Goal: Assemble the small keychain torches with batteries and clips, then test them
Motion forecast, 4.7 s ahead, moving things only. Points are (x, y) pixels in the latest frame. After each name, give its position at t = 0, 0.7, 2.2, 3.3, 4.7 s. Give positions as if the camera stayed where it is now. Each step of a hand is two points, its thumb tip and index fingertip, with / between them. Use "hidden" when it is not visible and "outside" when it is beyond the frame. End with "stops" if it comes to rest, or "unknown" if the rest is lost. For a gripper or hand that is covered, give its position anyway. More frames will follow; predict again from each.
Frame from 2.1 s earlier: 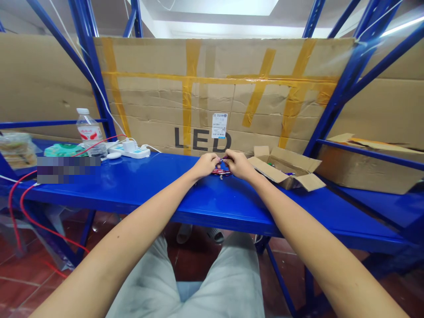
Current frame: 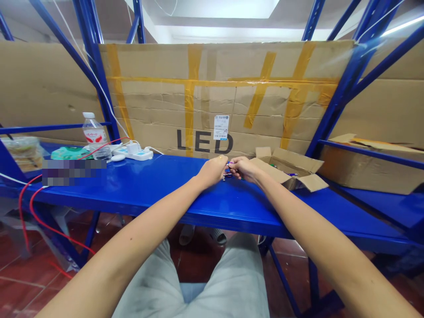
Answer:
purple keychain torch: (230, 165) (227, 162) (227, 162) (226, 161) (221, 157)
left hand: (226, 166)/(226, 167) (223, 161)/(223, 167) (223, 165)/(225, 165) (226, 164)/(224, 165) (219, 155)/(214, 160)
right hand: (228, 169)/(232, 167) (227, 163)/(230, 164) (224, 165)/(229, 165) (224, 163)/(226, 162) (222, 157)/(221, 162)

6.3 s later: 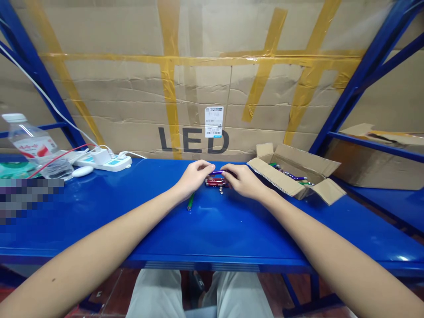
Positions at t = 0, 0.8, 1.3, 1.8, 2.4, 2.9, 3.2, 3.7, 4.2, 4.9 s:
purple keychain torch: (218, 172) (225, 176) (236, 169) (224, 174) (223, 171) (233, 167) (225, 167) (221, 171) stops
purple keychain clip: hidden hidden hidden hidden hidden (214, 165) (211, 165) (210, 171) (213, 175) (214, 178)
left hand: (216, 167)/(215, 169) (225, 184)/(223, 176) (221, 174)/(221, 174) (223, 177)/(223, 181) (223, 173)/(223, 178) (214, 167)/(213, 168) (211, 169)/(211, 162) (212, 169)/(213, 166) (215, 171)/(216, 174) (219, 173)/(217, 175)
right hand: (223, 173)/(219, 175) (225, 178)/(224, 178) (230, 163)/(235, 168) (225, 158)/(224, 168) (229, 154)/(225, 162) (234, 154)/(235, 157) (222, 167)/(225, 159) (218, 173)/(222, 168) (219, 175)/(218, 175) (225, 174)/(223, 175)

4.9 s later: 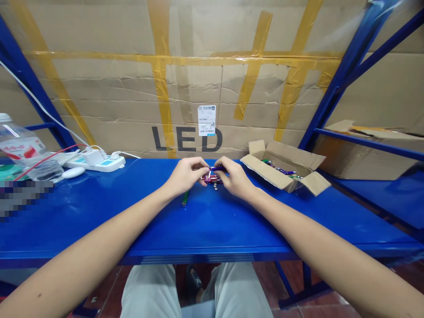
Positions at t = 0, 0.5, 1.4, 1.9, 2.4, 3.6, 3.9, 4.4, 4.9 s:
purple keychain clip: (208, 174) (208, 176) (210, 176) (212, 176) (210, 180) (211, 178) (210, 178) (210, 180) (209, 183)
right hand: (219, 171)/(216, 171) (216, 172)/(214, 172) (217, 171)/(215, 173) (223, 172)/(217, 172) (218, 174)/(216, 179) (219, 174)/(216, 173) (220, 173)/(218, 173) (220, 174)/(217, 177) (217, 180)/(217, 175)

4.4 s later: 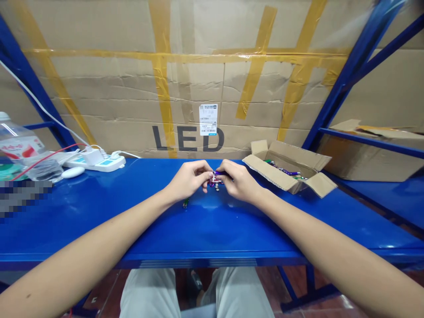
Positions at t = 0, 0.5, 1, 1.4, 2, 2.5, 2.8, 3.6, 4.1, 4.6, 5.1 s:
purple keychain torch: (219, 173) (219, 177) (219, 174) (218, 177) (218, 177) (219, 175) (220, 175) (219, 175) (221, 179) (221, 179) (218, 183)
purple keychain clip: (211, 180) (210, 183) (210, 181) (211, 185) (212, 185) (214, 184) (210, 186) (210, 183) (206, 186) stops
left hand: (215, 173)/(212, 177) (211, 176)/(211, 180) (213, 173)/(212, 177) (211, 176)/(211, 181) (211, 175)/(212, 180) (216, 176)/(212, 178) (219, 177)/(212, 177) (221, 173)/(212, 176) (220, 180)/(212, 182) (219, 180)/(211, 182) (212, 183)/(212, 187)
right hand: (221, 174)/(218, 178) (219, 180)/(219, 175) (221, 174)/(220, 177) (219, 176)/(219, 181) (218, 176)/(218, 182) (218, 174)/(215, 177) (219, 177)/(217, 178) (220, 174)/(219, 178) (216, 182)/(217, 182) (217, 182)/(222, 183) (216, 186)/(218, 187)

